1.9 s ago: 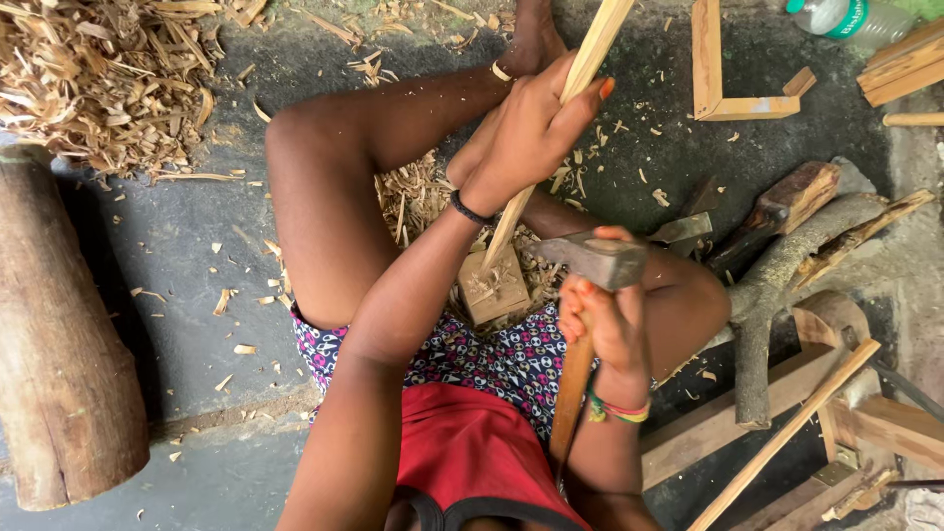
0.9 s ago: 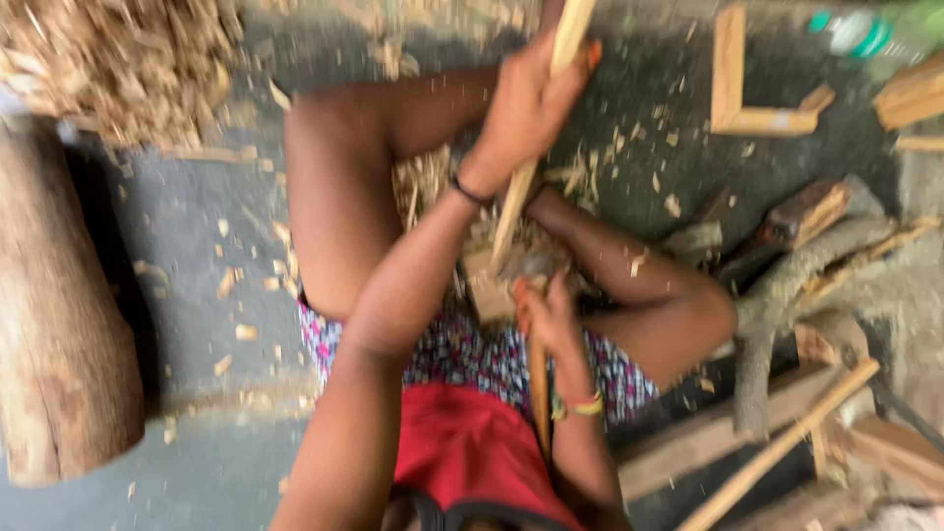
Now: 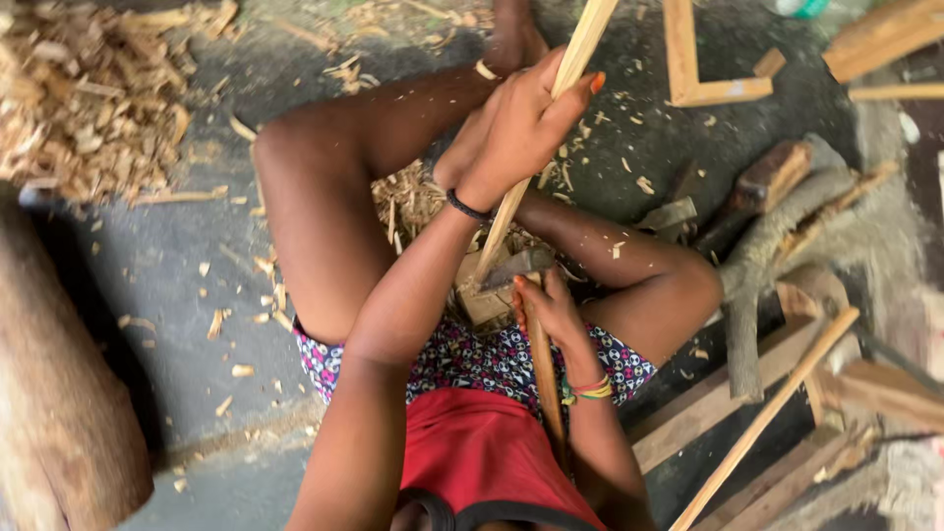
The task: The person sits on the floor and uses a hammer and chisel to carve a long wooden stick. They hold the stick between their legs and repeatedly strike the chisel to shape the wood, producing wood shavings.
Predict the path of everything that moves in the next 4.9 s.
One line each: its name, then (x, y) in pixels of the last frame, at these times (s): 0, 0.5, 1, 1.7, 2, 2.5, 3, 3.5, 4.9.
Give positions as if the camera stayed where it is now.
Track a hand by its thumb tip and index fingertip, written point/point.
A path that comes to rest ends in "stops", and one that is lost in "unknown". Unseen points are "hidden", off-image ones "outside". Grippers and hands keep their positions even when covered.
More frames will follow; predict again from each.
long pale carved wooden stick: (546, 125) (537, 120) (527, 112) (520, 127) (521, 128) (536, 124) (545, 124) (540, 120) (527, 117)
wooden-handled hatchet (hammer): (538, 336) (527, 338) (524, 334) (547, 333) (609, 317) (565, 323) (542, 322) (545, 316) (520, 328)
left hand: (585, 82)/(583, 80) (561, 93)/(573, 73) (563, 95)/(555, 85) (568, 75)/(565, 72) (570, 80)/(563, 78) (582, 91)/(580, 77) (588, 85)/(586, 68) (595, 76)/(591, 44) (569, 53)/(554, 25)
right hand: (518, 280)/(522, 275) (507, 276)/(510, 275) (503, 285)/(506, 271) (534, 311)/(531, 296) (602, 309)/(594, 275) (551, 304)/(549, 280) (530, 304)/(524, 283) (529, 300)/(523, 283) (505, 304)/(504, 296)

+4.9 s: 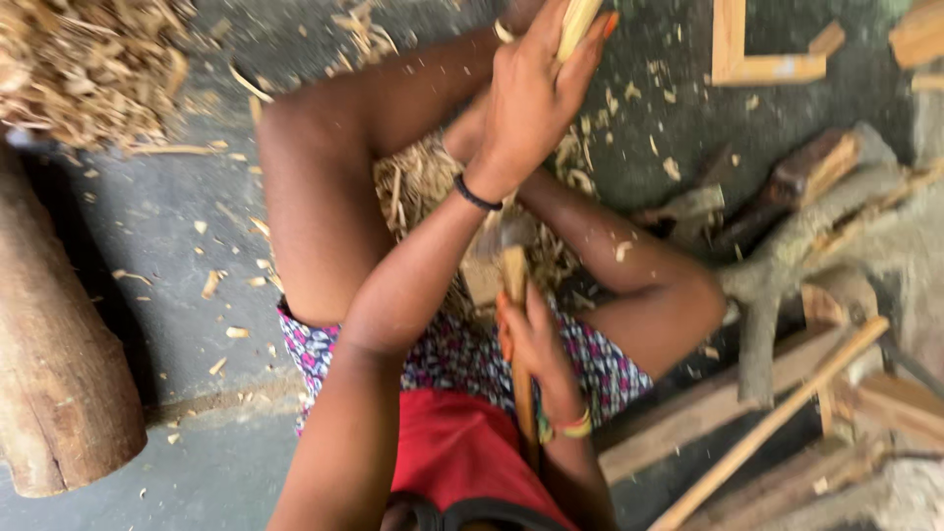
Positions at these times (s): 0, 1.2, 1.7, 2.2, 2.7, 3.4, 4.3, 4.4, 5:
long pale carved wooden stick: (543, 103) (473, 103) (503, 225) (547, 226) (588, 255) (584, 242) (570, 198) (575, 211) outside
wooden-handled hatchet (hammer): (518, 322) (551, 330) (550, 348) (563, 338) (558, 358) (563, 350) (564, 343) stops
left hand: (596, 34)/outside (516, 87)/(510, 124) (572, 165)/(578, 165) (612, 188)/(595, 127) (633, 204)/(636, 161) (625, 196)/(616, 175) (645, 158)/(632, 146) (646, 165)/(636, 152) (668, 74)/(654, 65)
right hand: (504, 296)/(504, 287) (545, 295)/(536, 288) (547, 301)/(533, 295) (563, 287)/(548, 280) (565, 287)/(548, 283) (565, 282)/(554, 286) (567, 286)/(552, 281) stops

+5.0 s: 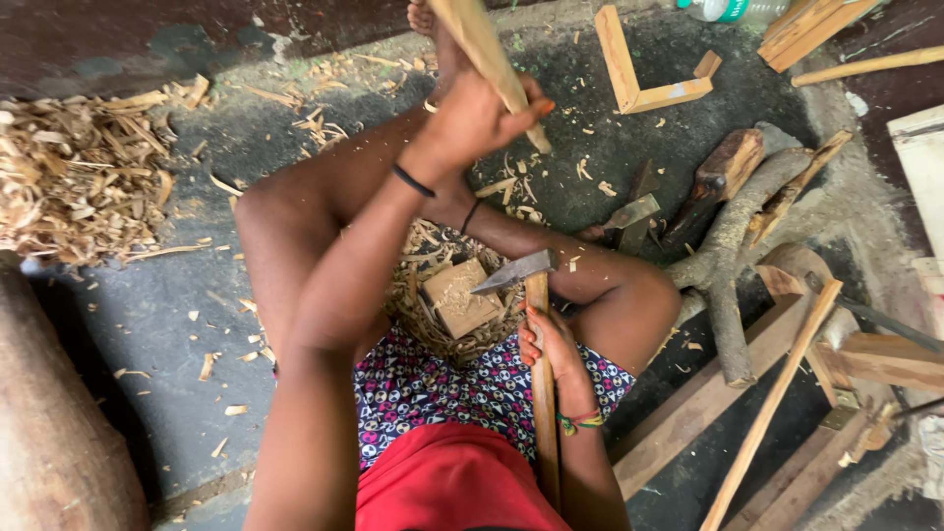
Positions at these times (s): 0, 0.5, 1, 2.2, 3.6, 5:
long pale carved wooden stick: (487, 56) (494, 103) (502, 135) (483, 145) (497, 121) (505, 114)
wooden-handled hatchet (hammer): (540, 358) (539, 357) (538, 353) (547, 325) (532, 318) (506, 328)
left hand: (541, 109)/(532, 106) (519, 126)/(517, 116) (521, 164)/(512, 166) (528, 76)/(531, 66) (534, 66)/(530, 52) (559, 51)/(550, 25)
right hand: (530, 308)/(518, 306) (531, 310)/(522, 307) (530, 306)/(519, 304) (529, 303)/(528, 282) (514, 297)/(510, 282) (489, 289)/(489, 284)

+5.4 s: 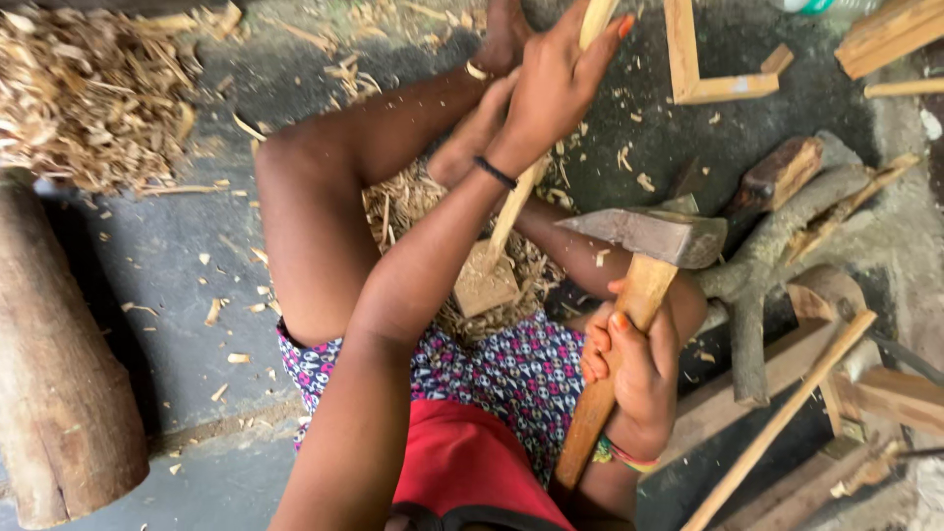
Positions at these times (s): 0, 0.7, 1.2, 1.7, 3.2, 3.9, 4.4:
long pale carved wooden stick: (550, 115) (556, 100) (571, 111) (566, 103) (532, 92) (545, 91) (541, 102)
wooden-handled hatchet (hammer): (624, 327) (628, 322) (584, 315) (524, 337) (548, 312) (564, 313) (533, 327)
left hand: (617, 29)/(614, 7) (613, 23)/(608, 8) (638, 30)/(633, 9) (628, 18)/outside outside outside outside
right hand: (615, 315)/(609, 288) (618, 310)/(612, 284) (577, 290)/(573, 274) (518, 301)/(511, 290) (538, 278)/(534, 269) (553, 277)/(550, 265) (521, 281)/(519, 278)

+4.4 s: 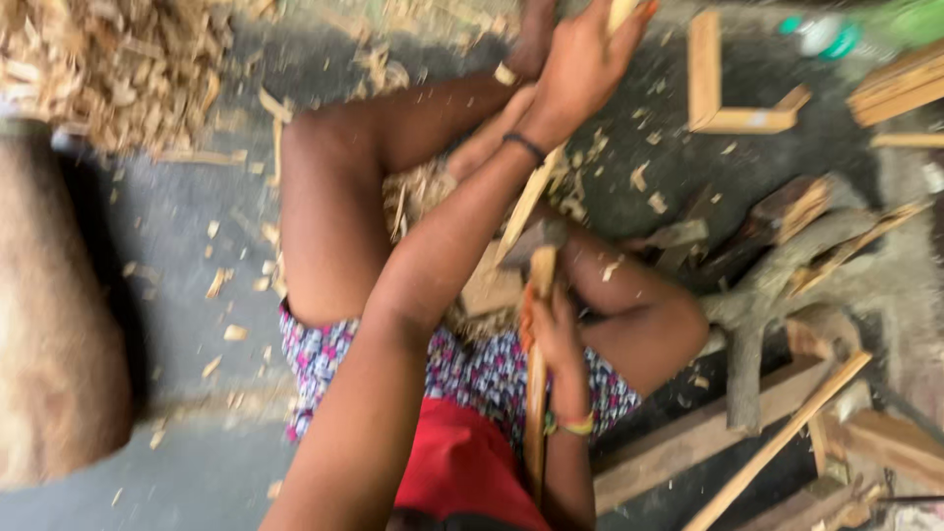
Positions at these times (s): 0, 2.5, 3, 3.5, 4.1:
long pale carved wooden stick: (568, 115) hidden hidden (531, 114) (537, 26)
wooden-handled hatchet (hammer): (538, 336) (559, 316) (600, 332) (523, 336) (517, 350)
right hand: (531, 290)/(528, 286) (536, 287)/(535, 287) (588, 318)/(589, 298) (510, 311)/(509, 309) (500, 321)/(502, 312)

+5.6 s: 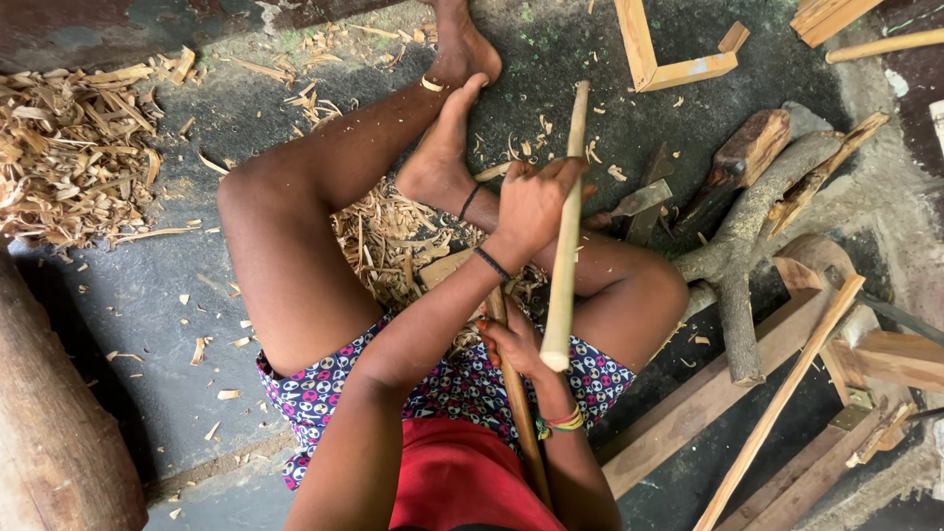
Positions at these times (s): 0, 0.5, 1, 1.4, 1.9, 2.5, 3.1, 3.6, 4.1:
long pale carved wooden stick: (568, 229) (559, 217) (554, 214) (548, 206) (548, 204) (549, 192) (449, 39) (400, 31) (446, 134)
wooden-handled hatchet (hammer): (507, 361) (508, 360) (509, 359) (509, 357) (510, 356) (510, 359) (510, 352) stops
left hand: (591, 190)/(581, 166) (586, 184)/(573, 152) (574, 184)/(576, 157) (570, 179)/(557, 152) (564, 174)/(564, 152) (574, 167)/(575, 141) (527, 85)/(530, 66) (405, 51)/(410, 24) (449, 148)/(461, 143)

